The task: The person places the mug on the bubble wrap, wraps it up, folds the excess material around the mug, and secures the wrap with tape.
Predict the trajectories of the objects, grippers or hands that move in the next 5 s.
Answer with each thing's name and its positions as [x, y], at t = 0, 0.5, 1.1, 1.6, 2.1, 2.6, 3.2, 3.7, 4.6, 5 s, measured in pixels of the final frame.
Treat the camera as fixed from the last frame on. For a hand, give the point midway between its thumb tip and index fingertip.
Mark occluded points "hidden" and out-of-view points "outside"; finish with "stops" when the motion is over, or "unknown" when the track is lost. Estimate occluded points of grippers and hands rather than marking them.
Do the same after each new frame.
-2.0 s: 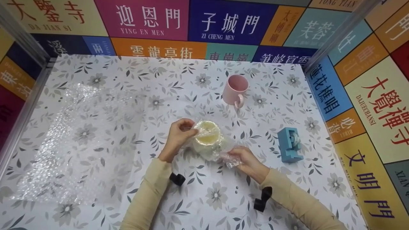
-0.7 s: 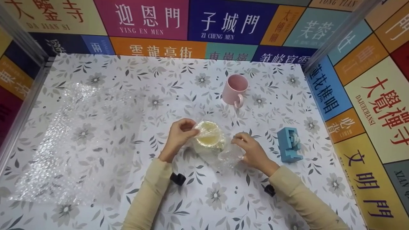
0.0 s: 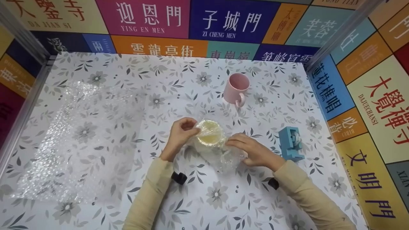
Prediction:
right hand: [238, 147] [237, 142] [238, 126] [235, 138] [233, 142] [229, 129] [223, 127] [225, 123] [238, 114] [264, 135]

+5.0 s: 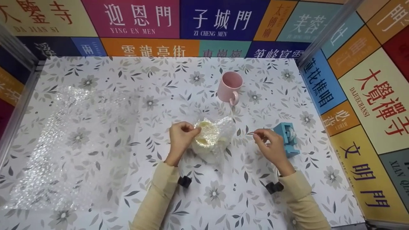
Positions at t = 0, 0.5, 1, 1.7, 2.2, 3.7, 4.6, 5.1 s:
right hand: [259, 132] [301, 139] [259, 137] [224, 131] [221, 131] [216, 128] [214, 130] [261, 128]

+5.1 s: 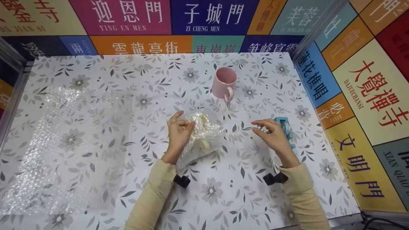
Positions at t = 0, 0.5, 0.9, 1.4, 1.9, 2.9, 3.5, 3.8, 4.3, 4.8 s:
strip of clear tape: hidden hidden hidden hidden hidden [284, 147] [282, 150] [282, 154] [258, 134] [211, 116]
right hand: [256, 124] [295, 134] [292, 138] [294, 139] unknown

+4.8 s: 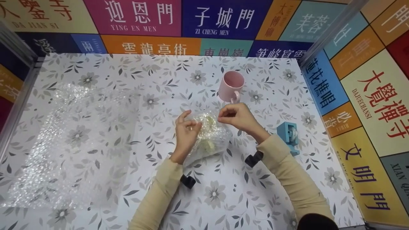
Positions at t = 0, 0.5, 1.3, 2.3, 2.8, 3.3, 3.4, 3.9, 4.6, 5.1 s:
strip of clear tape: [217, 119] [205, 119] [201, 119] [199, 118] [199, 115] [197, 115] [198, 115] [198, 116] hidden hidden
left hand: [204, 122] [204, 123] [204, 123] [204, 123] [204, 124] [204, 124] [204, 124] [204, 123] [203, 122] [194, 115]
right hand: [223, 116] [212, 117] [206, 115] [203, 111] [204, 108] [202, 109] [202, 110] [203, 112] stops

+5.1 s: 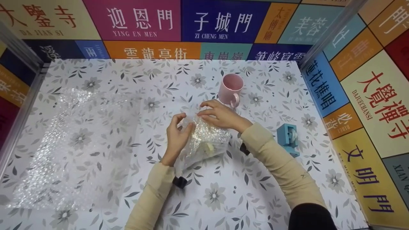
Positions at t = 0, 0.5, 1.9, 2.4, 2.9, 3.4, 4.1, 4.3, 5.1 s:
yellow mug in bubble wrap: [205, 138] [204, 137] [195, 121] [189, 102] [184, 94] stops
left hand: [193, 117] [185, 119] [184, 107] [176, 92] [171, 85] [171, 85] [163, 94] [165, 103] [175, 135]
right hand: [204, 114] [216, 108] [207, 100] [194, 82] [189, 76] [194, 77] [209, 81] [210, 96] [214, 128]

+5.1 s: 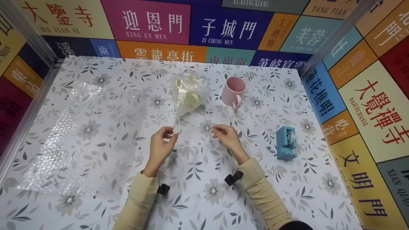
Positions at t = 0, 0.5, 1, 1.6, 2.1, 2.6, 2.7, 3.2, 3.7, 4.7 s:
clear bubble wrap sheet: [86, 138] [86, 138] [84, 136] [91, 136] [101, 134] [106, 132] [110, 131] [145, 132] [169, 132] [198, 145]
left hand: [179, 130] [151, 140] [133, 149] [130, 150] [131, 151] [126, 154] [124, 154] [136, 161] [158, 170] [178, 178]
right hand: [216, 126] [219, 129] [223, 130] [189, 123] [166, 111] [165, 107] [167, 109] [194, 134] [218, 157] [245, 179]

